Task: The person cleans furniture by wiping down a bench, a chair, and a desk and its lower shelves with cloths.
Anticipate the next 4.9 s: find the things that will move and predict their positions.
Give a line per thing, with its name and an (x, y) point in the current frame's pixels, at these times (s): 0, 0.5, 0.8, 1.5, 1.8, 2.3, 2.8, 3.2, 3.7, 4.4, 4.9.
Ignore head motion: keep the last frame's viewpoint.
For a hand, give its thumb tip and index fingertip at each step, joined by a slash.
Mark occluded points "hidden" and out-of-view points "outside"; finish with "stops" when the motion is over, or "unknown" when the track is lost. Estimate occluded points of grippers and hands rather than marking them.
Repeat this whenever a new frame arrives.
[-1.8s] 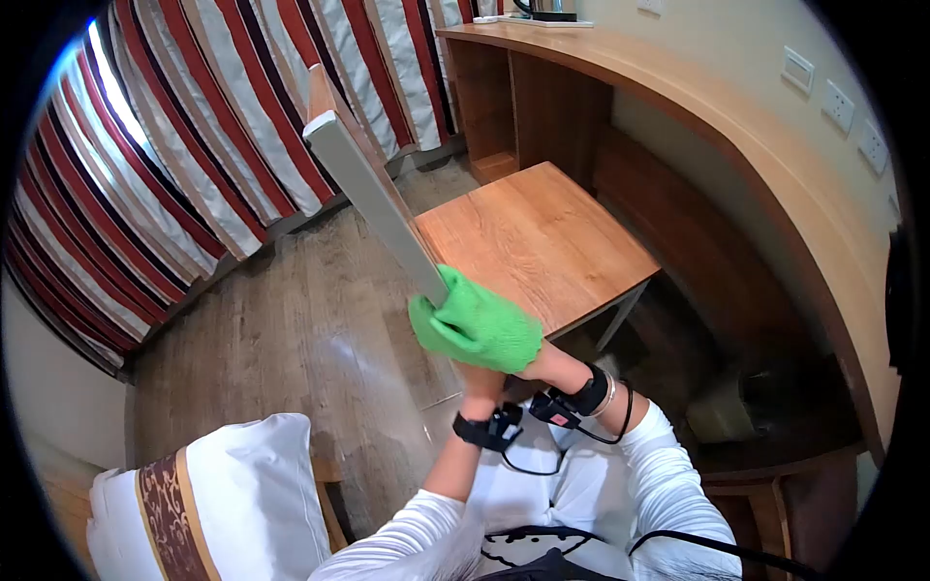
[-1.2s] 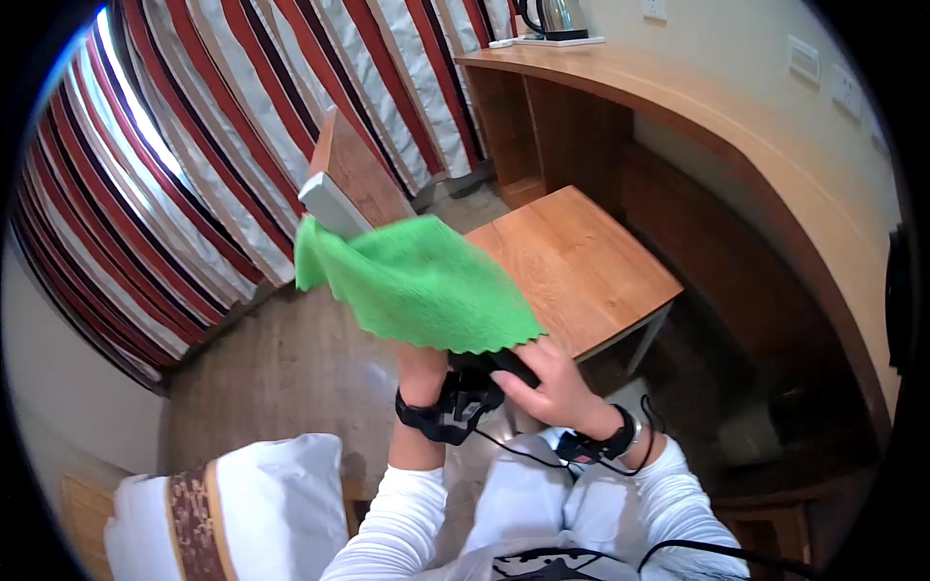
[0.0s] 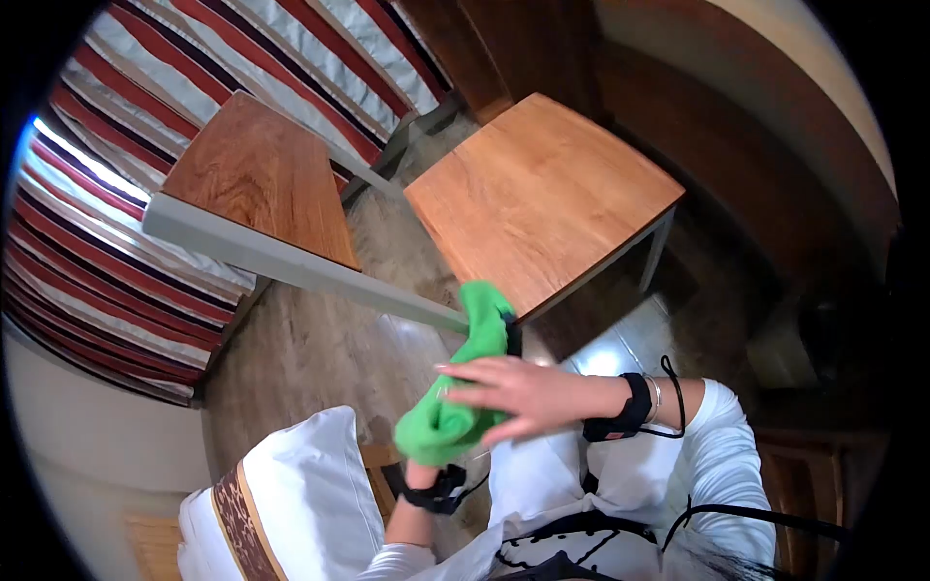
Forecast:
green cleaning cloth bunched with a grey cloth: (462, 375) (447, 353) (522, 251) (279, 186) (276, 163) (266, 108) (35, 260) (154, 147) (310, 25) (386, 17) outside
left hand: (462, 417)/(445, 387) (480, 397)/(483, 339) (356, 458)/(368, 387) (66, 453)/(79, 435) (71, 311)/(88, 296) (142, 162)/(158, 158) (199, 109)/(208, 102) (236, 66)/(248, 60) (292, 48)/(312, 38) (380, 18)/(402, 5) (429, 54)/(429, 51)
right hand: (490, 437)/(445, 390) (472, 343)/(459, 302) (532, 202)/(501, 202) (275, 156)/(312, 115) (276, 155)/(310, 101) (280, 92)/(298, 72) unknown

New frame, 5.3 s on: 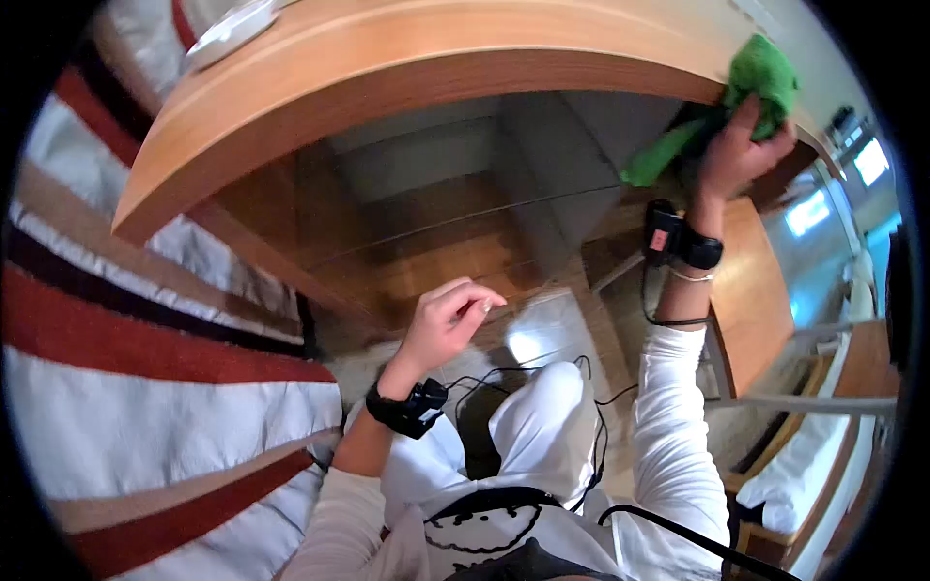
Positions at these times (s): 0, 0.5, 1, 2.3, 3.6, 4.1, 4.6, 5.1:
green cleaning cloth bunched with a grey cloth: (748, 94) (753, 92) (701, 60) (671, 64) (792, 147) (601, 190) (446, 160) (388, 209)
left hand: (486, 301)/(496, 300) (511, 325)/(519, 325) (507, 341)/(519, 339) (517, 323)/(519, 329) (555, 324)/(560, 324) (541, 331)/(548, 330) (468, 283)/(474, 286) (456, 309)/(461, 308)
right hand: (751, 93)/(773, 103) (752, 90)/(777, 97) (686, 70)/(737, 63) (668, 93)/(693, 65) (800, 143)/(811, 146) (617, 206)/(608, 184) (451, 166)/(435, 139) (333, 177)/(307, 162)

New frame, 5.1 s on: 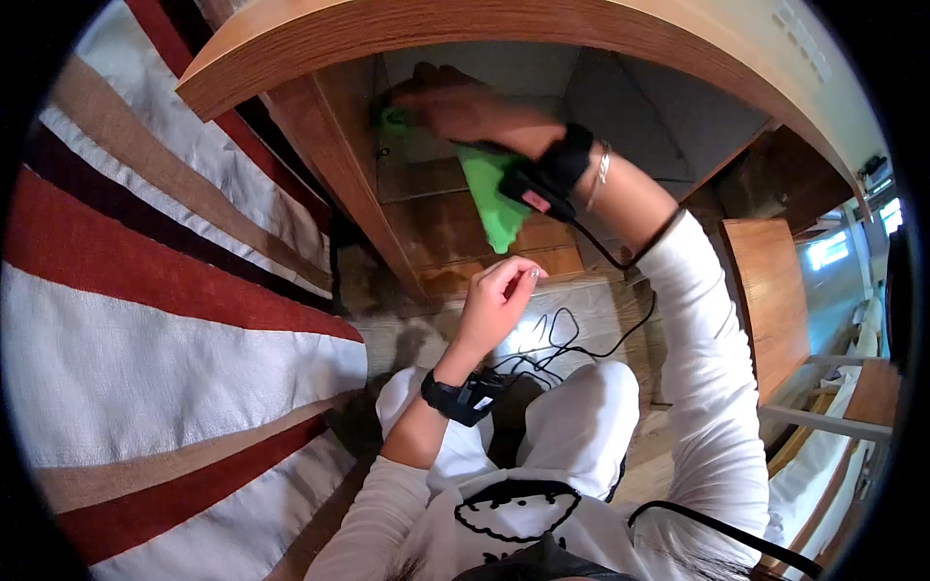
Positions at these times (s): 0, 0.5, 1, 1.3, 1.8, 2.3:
green cleaning cloth bunched with a grey cloth: (472, 163) (468, 121) hidden hidden hidden (596, 117)
left hand: (534, 271)/(537, 272) (514, 273)/(516, 270) (509, 268)/(510, 261) (513, 261)/(513, 258) (513, 258)/(514, 262) (523, 268)/(524, 272)
right hand: (420, 120)/(393, 101) (444, 40)/(430, 23) (455, 38)/(445, 19) (465, 46)/(451, 25) (638, 64)/(639, 44) (633, 79)/(629, 54)

